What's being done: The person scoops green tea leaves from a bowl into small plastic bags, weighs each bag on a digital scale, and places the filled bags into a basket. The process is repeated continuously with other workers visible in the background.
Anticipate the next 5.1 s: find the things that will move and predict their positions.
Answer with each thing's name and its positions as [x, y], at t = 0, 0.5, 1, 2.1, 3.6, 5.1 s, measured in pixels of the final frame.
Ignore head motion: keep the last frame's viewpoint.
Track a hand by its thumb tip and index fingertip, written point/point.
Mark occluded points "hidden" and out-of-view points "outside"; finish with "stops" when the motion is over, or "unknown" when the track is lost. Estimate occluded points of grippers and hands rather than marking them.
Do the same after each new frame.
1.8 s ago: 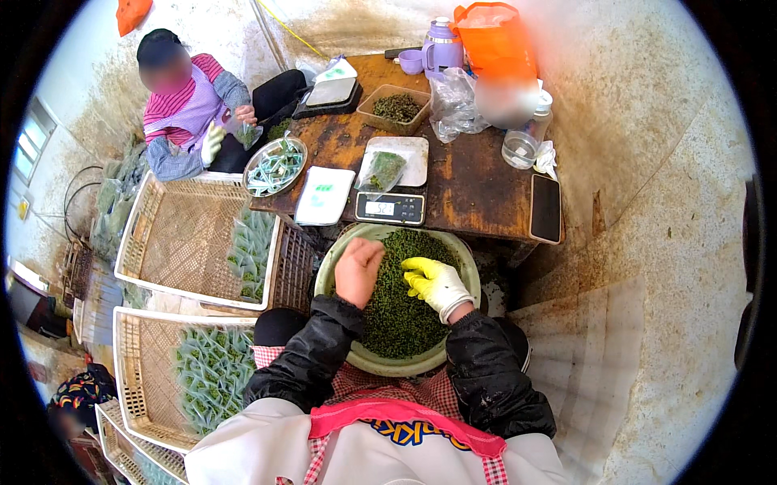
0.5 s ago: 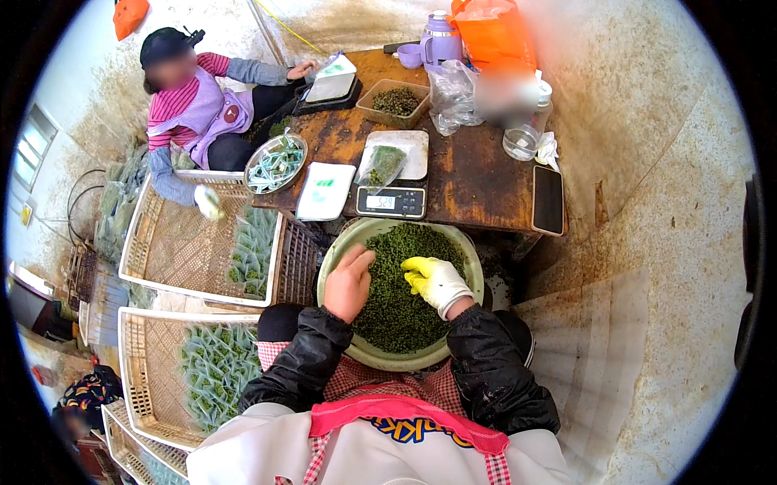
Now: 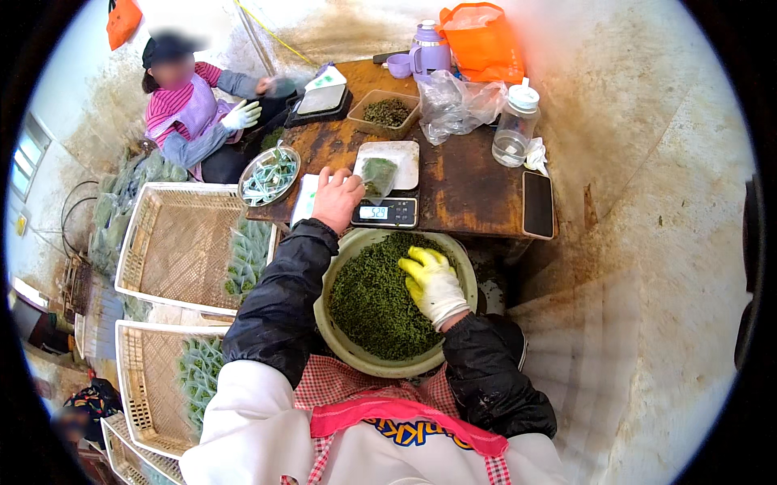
small plastic bag of tea leaves: [378, 178] [359, 300] [359, 319] hidden hidden hidden
small plastic bag of tea leaves: hidden hidden hidden hidden [360, 257] [360, 313]
left hand: [356, 198]/[361, 191] [380, 318]/[393, 310] [345, 324]/[347, 316] [191, 341]/[192, 342] [364, 292]/[346, 281] [349, 299]/[354, 298]
right hand: [413, 280]/[403, 261] [396, 299]/[389, 272] [386, 313]/[380, 303] [385, 351]/[378, 339] [371, 310]/[372, 288] [408, 304]/[411, 288]

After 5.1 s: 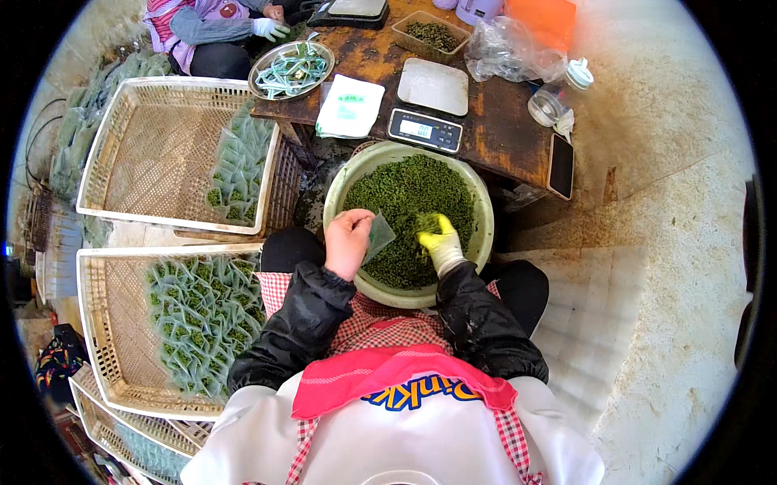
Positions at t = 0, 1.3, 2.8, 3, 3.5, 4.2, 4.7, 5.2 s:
small plastic bag of tea leaves: [378, 236] [405, 232] [395, 232] [404, 241] [389, 228] [413, 250] [423, 125] [428, 94]
handful of green tea leaves: [427, 224] [404, 222] hidden hidden hidden hidden hidden hidden
left hand: [368, 220]/[372, 220] [387, 232]/[394, 216] [408, 241]/[414, 237] [391, 227]/[393, 224] [408, 236]/[412, 230] [397, 230]/[401, 226] [422, 110]/[428, 106] [397, 146]/[402, 125]
right hand: [418, 233]/[422, 217] [422, 201]/[413, 184] [409, 216]/[406, 209] [406, 230]/[408, 197] [408, 236]/[412, 209] [439, 243]/[432, 233] [438, 218]/[439, 191] [429, 237]/[425, 220]

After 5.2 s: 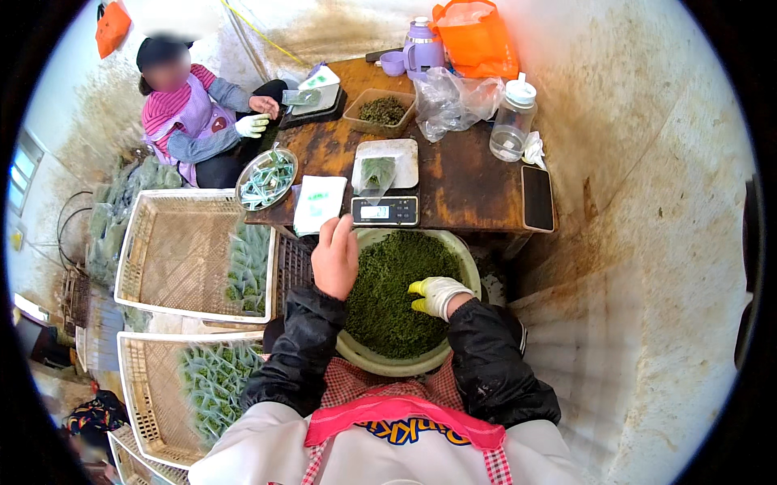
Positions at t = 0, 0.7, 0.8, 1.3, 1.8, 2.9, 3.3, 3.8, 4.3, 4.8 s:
left hand: [353, 234]/[350, 216] [398, 318]/[397, 309] [396, 302]/[394, 294] [375, 234]/[372, 232] [379, 248]/[376, 247] [366, 199]/[364, 195] [379, 277]/[378, 271] [363, 188]/[362, 183] [366, 225]/[357, 209] [373, 264]/[373, 248]

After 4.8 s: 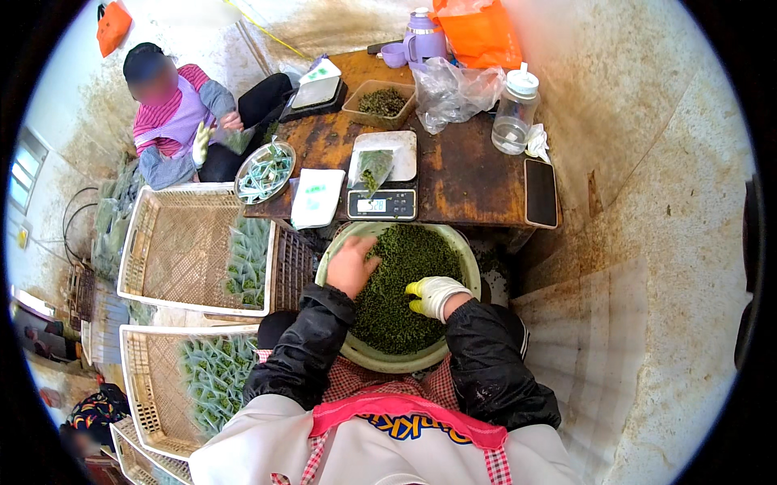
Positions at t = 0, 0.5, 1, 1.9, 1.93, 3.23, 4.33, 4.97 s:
small plastic bag of tea leaves: [374, 169] [371, 192] [364, 335] [327, 343] [328, 345] [182, 390] hidden hidden
left hand: [372, 258]/[371, 242] [356, 214]/[361, 207] [353, 339]/[356, 336] [324, 377]/[314, 361] [320, 375]/[313, 361] [184, 393]/[188, 396] [350, 337]/[346, 330] [228, 339]/[236, 310]
right hand: [414, 306]/[410, 291] [409, 269]/[392, 245] [382, 338]/[361, 319] [334, 356]/[327, 349] [332, 358]/[326, 351] [391, 340]/[383, 332] [415, 328]/[412, 321] [411, 332]/[408, 327]

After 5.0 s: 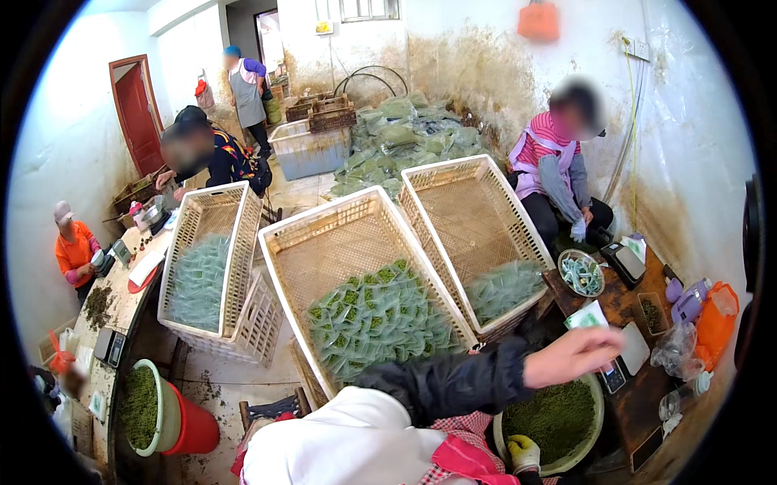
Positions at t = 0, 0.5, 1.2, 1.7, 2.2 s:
right hand: [510, 444]/[511, 439] [508, 445]/[509, 440] [507, 447]/[508, 443] [504, 448]/[507, 442] [551, 429]/[550, 422]

